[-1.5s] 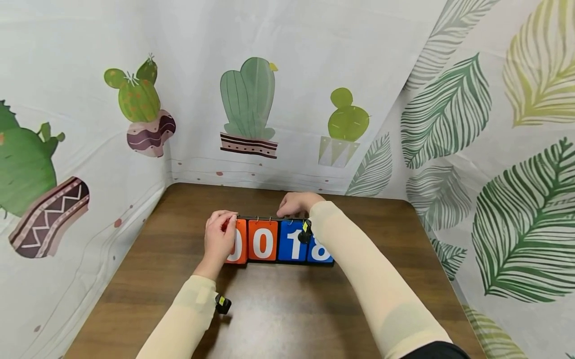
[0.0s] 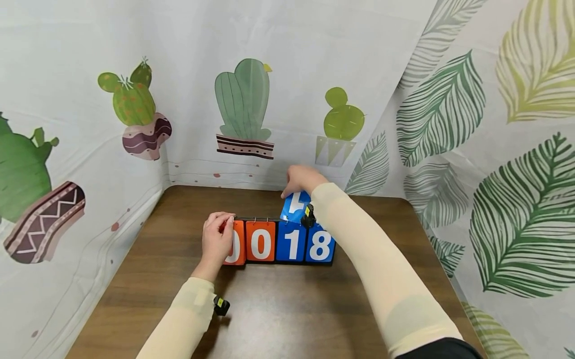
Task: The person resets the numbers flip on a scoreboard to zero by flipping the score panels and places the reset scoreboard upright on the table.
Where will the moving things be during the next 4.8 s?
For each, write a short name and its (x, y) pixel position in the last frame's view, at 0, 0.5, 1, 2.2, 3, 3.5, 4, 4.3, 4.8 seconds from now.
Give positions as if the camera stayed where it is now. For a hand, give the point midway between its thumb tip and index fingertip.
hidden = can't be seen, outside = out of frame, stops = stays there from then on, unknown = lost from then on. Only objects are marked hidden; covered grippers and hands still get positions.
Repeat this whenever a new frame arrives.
blue flip card with 0 and 1: (295, 206) (296, 200) (297, 200) (292, 234) (292, 241) stops
right hand: (279, 190) (283, 182) (284, 185) (278, 256) (271, 263) (275, 248) (315, 200) (314, 212) (315, 225)

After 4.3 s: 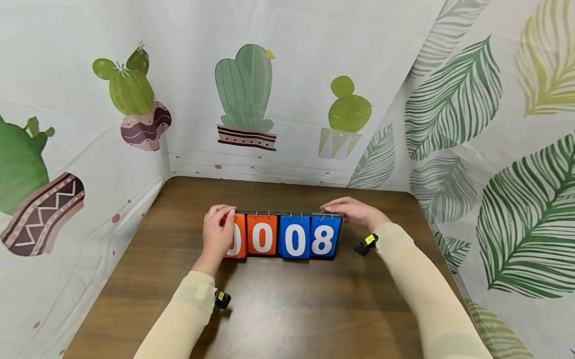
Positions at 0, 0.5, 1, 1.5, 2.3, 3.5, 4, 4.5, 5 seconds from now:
blue flip card with 7 and 8: hidden hidden hidden hidden (323, 213) (324, 209) (327, 202) (326, 193) (330, 199)
right hand: (317, 207) (317, 219) (321, 217) (320, 217) (323, 214) (326, 210) (327, 195) (325, 176) (319, 193)

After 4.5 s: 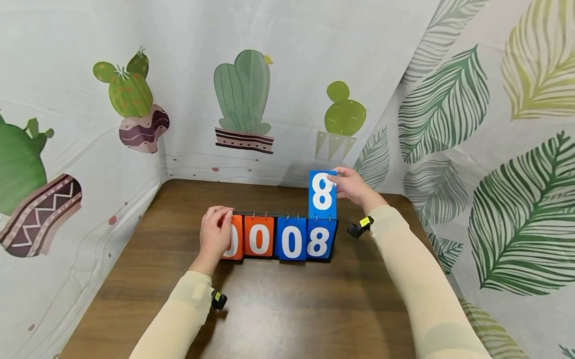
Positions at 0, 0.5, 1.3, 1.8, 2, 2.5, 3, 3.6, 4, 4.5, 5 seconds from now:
blue flip card with 7 and 8: (323, 194) (326, 201) (327, 237) (324, 244) (322, 244) (321, 242) stops
right hand: (321, 178) (316, 195) (316, 252) (313, 262) (311, 262) (308, 259) (306, 256) (331, 208) (324, 207) (317, 221) (318, 221)

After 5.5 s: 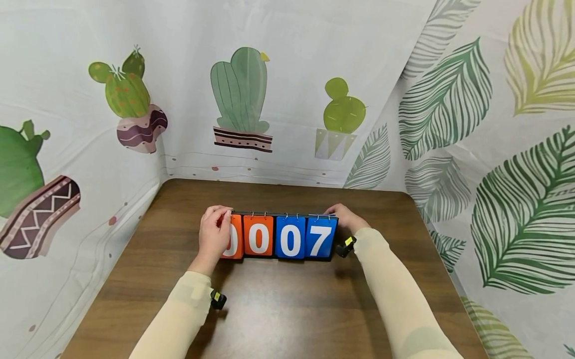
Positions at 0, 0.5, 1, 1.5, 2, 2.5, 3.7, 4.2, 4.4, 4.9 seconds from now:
blue flip card with 6 and 7: hidden hidden hidden (318, 208) (321, 197) (322, 193) (327, 207) (328, 230) (325, 235) (322, 240)
right hand: (317, 217) (320, 219) (319, 217) (318, 207) (321, 192) (322, 173) (317, 202) (317, 238) (315, 247) (311, 258)

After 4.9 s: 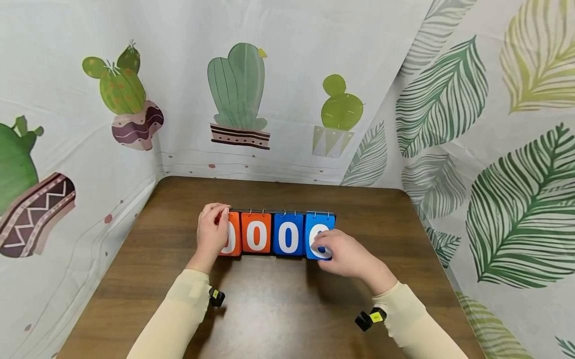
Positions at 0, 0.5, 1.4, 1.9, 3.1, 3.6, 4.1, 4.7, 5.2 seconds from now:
right hand: (309, 255) (302, 254) (299, 248) (307, 224) (312, 215) (312, 217) (314, 217) (314, 219) (313, 213)

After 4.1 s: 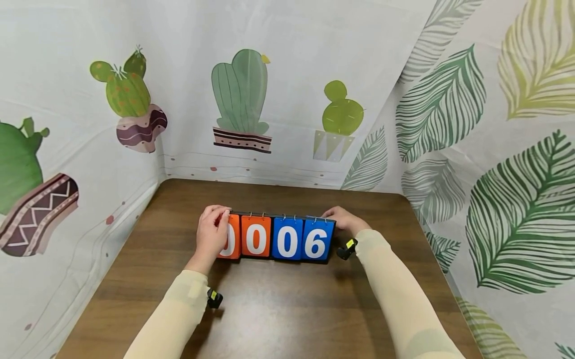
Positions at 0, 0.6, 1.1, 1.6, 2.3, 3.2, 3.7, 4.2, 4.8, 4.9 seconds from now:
blue flip card with 5 and 6: hidden hidden hidden (317, 212) (321, 202) (319, 197) (320, 194) (322, 199) (324, 212) (324, 217)
right hand: (315, 221) (315, 222) (313, 217) (318, 208) (323, 194) (320, 183) (317, 176) (316, 182) (315, 210) (313, 218)

